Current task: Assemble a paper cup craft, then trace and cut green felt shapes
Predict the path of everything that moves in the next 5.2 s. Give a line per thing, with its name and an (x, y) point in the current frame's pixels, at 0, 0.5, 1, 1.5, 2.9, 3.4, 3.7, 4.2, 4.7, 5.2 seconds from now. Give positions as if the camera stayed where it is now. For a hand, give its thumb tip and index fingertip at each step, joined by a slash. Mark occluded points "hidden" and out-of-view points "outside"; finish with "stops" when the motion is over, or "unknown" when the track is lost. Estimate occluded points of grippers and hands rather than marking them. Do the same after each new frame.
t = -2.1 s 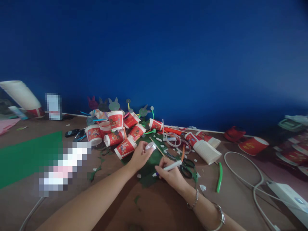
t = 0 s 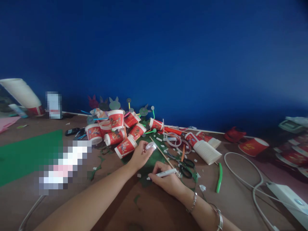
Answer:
white marker pen: (163, 174) (163, 174) (170, 169) (166, 171) (167, 169) (166, 170) (166, 171) (167, 169) (171, 167) (164, 175)
right hand: (150, 175)/(155, 177) (151, 174)/(156, 179) (157, 166)/(163, 170) (156, 170)/(162, 175) (157, 168)/(161, 173) (158, 170)/(162, 174) (157, 171)/(162, 175) (158, 170)/(163, 173) (158, 163)/(164, 169) (152, 175)/(157, 179)

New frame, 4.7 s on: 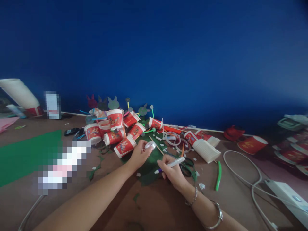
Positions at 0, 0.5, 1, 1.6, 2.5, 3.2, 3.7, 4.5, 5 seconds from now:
white marker pen: (170, 166) (163, 174) (163, 174) (162, 174) (163, 174) (164, 172) (168, 168) (162, 175) (162, 176)
right hand: (158, 162)/(164, 168) (152, 174)/(156, 178) (151, 176)/(156, 179) (150, 175)/(155, 178) (151, 174)/(155, 178) (152, 172)/(157, 176) (155, 165)/(160, 170) (151, 174)/(155, 177) (151, 177)/(156, 180)

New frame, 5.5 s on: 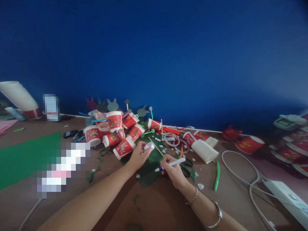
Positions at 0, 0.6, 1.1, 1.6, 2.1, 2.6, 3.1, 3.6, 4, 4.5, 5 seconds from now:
white marker pen: (170, 165) (167, 167) (167, 168) (166, 168) (166, 169) (166, 168) (166, 169) (165, 168) (164, 169) stops
right hand: (160, 162)/(164, 167) (157, 166)/(161, 172) (157, 167)/(161, 172) (158, 169)/(162, 173) (158, 171)/(162, 174) (157, 167)/(161, 172) (156, 167)/(160, 172) (155, 166)/(159, 171) (154, 167)/(158, 173) (154, 170)/(158, 175) (155, 172)/(159, 176)

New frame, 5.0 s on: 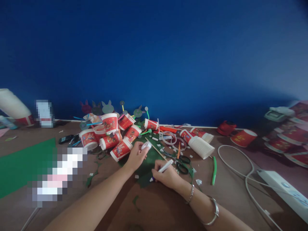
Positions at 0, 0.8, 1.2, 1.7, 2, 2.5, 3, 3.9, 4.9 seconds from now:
white marker pen: (162, 170) (188, 161) (180, 154) (157, 139) (154, 148) (165, 142) (165, 146) (162, 146) (166, 144)
small tape roll: (147, 146) (149, 148) (154, 154) (152, 156) stops
white marker cap: hidden hidden hidden hidden hidden (143, 144) (148, 149) hidden hidden
left hand: (148, 147)/(145, 147) (152, 152)/(149, 147) (152, 160)/(153, 150) (149, 151)/(149, 145) (148, 147)/(148, 149) (140, 144)/(141, 149) (146, 146)/(146, 157) (153, 153)/(158, 153) (143, 142)/(149, 146)
right hand: (153, 171)/(157, 175) (175, 148)/(174, 150) (172, 147)/(169, 146) (156, 140)/(153, 137) (152, 150)/(147, 147) (164, 135)/(158, 144) (162, 138)/(158, 148) (152, 143)/(154, 150) (160, 139)/(152, 144)

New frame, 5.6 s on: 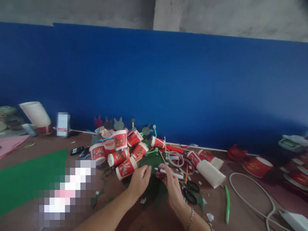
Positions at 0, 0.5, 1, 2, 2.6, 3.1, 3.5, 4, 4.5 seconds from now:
white marker pen: (169, 173) (172, 186) (166, 183) stops
small tape roll: (163, 169) (166, 176) (166, 171) stops
left hand: (151, 166)/(149, 178) (146, 191)/(149, 193) (139, 190)/(146, 182) (138, 187)/(144, 187) stops
right hand: (165, 168)/(160, 168) (168, 180)/(161, 176) (157, 178)/(155, 184) (158, 181)/(160, 188) (156, 182)/(159, 189) (158, 184)/(161, 189) stops

